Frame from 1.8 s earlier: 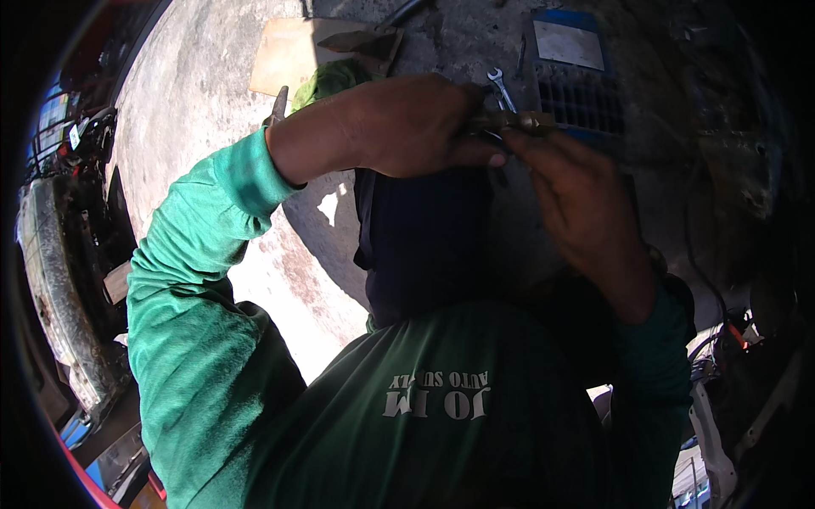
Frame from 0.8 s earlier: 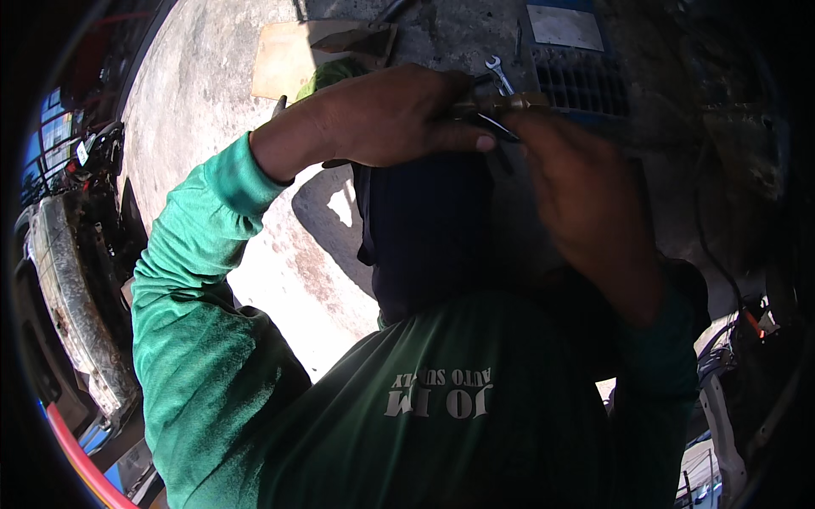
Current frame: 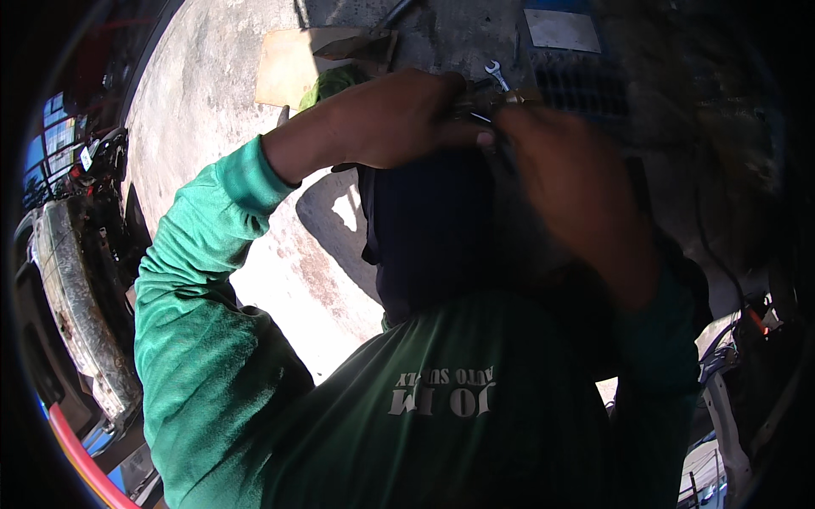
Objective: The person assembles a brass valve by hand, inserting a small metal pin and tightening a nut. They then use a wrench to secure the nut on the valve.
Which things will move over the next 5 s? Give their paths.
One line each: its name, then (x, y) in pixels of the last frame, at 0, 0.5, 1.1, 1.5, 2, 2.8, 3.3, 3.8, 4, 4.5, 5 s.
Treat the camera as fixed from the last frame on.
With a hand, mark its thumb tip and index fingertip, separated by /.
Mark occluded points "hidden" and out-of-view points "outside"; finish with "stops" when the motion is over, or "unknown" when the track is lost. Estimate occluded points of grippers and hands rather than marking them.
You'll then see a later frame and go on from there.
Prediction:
brass torch valve assembly: (469, 102) (430, 89) (482, 113) (533, 157) (567, 177) (569, 166) (562, 159) (555, 157) (548, 153) (554, 159) (568, 170)
thin metal pin tool: (483, 118) (521, 117) (652, 126) (575, 174) hidden hidden hidden hidden hidden hidden (587, 175)
left hand: (481, 140)/(455, 105) (454, 91)/(445, 90) (451, 43)/(531, 105) (548, 149)/(554, 158) (589, 193)/(565, 159) (587, 176)/(567, 155) (583, 164)/(562, 149) (575, 159)/(554, 153) (568, 149)/(548, 150) (569, 158)/(554, 145) (583, 182)/(567, 154)
right hand: (520, 145)/(507, 125) (552, 139)/(536, 121) (666, 166)/(656, 86) (611, 193)/(595, 172) (603, 207)/(595, 198) (607, 203)/(589, 185) (597, 191)/(588, 180) (591, 184)/(583, 176) (583, 174)/(573, 163) (596, 182)/(587, 167) (606, 190)/(594, 176)

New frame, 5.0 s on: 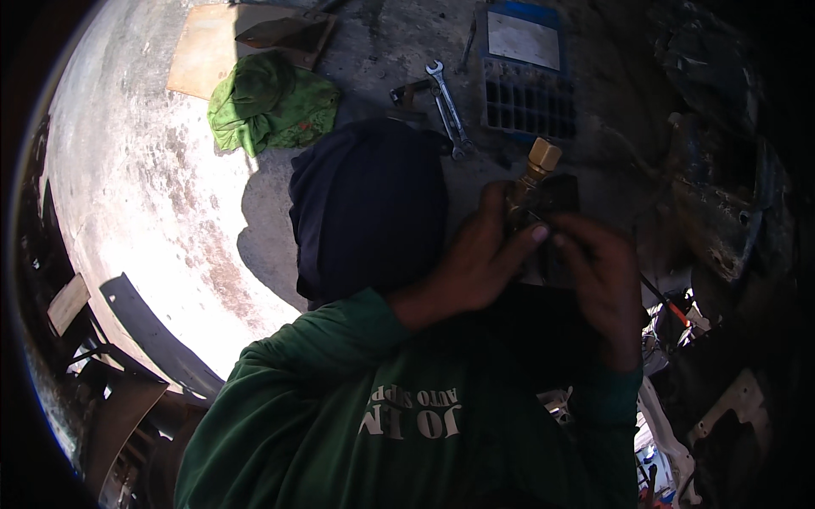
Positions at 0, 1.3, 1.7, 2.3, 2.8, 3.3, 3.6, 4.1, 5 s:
brass torch valve assembly: (520, 210) (525, 235) (524, 240) (525, 239) (550, 248) (555, 258) (558, 263) (554, 245) (530, 217)
thin metal pin tool: (541, 220) (552, 255) (537, 259) (556, 260) (573, 261) (565, 268) (566, 274) hidden hidden
left hand: (538, 228)/(519, 189) (542, 261)/(527, 213) (535, 269)/(527, 213) (538, 270)/(520, 214) (557, 272)/(544, 230) (558, 283)/(550, 239) (559, 289)/(548, 248) (548, 269)/(539, 239) (545, 233)/(534, 203)
right hand: (561, 240)/(548, 221) (570, 276)/(562, 251) (551, 283)/(545, 260) (547, 281)/(540, 265) (595, 280)/(583, 252) (596, 289)/(584, 271) (597, 296)/(585, 276) (580, 285)/(573, 268) (545, 254)/(546, 225)

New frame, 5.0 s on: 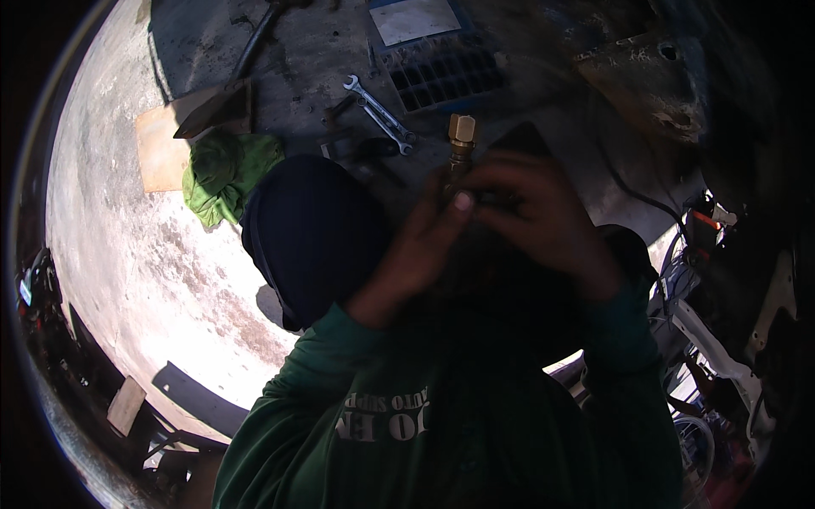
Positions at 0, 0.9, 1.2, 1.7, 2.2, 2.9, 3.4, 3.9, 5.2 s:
left hand: (468, 190)/(464, 166) (448, 185)/(456, 171) (439, 183)/(452, 168) (440, 184)/(452, 163) (441, 185)/(459, 171) (447, 186)/(458, 171) (448, 189)/(455, 172) (446, 185)/(449, 170) (431, 175)/(449, 161)
right hand: (474, 211)/(464, 182) (480, 202)/(475, 181) (473, 200)/(471, 181) (474, 191)/(476, 182) (477, 206)/(471, 192) (481, 199)/(480, 192) (476, 195)/(482, 184) (476, 189)/(476, 180) (477, 186)/(479, 173)

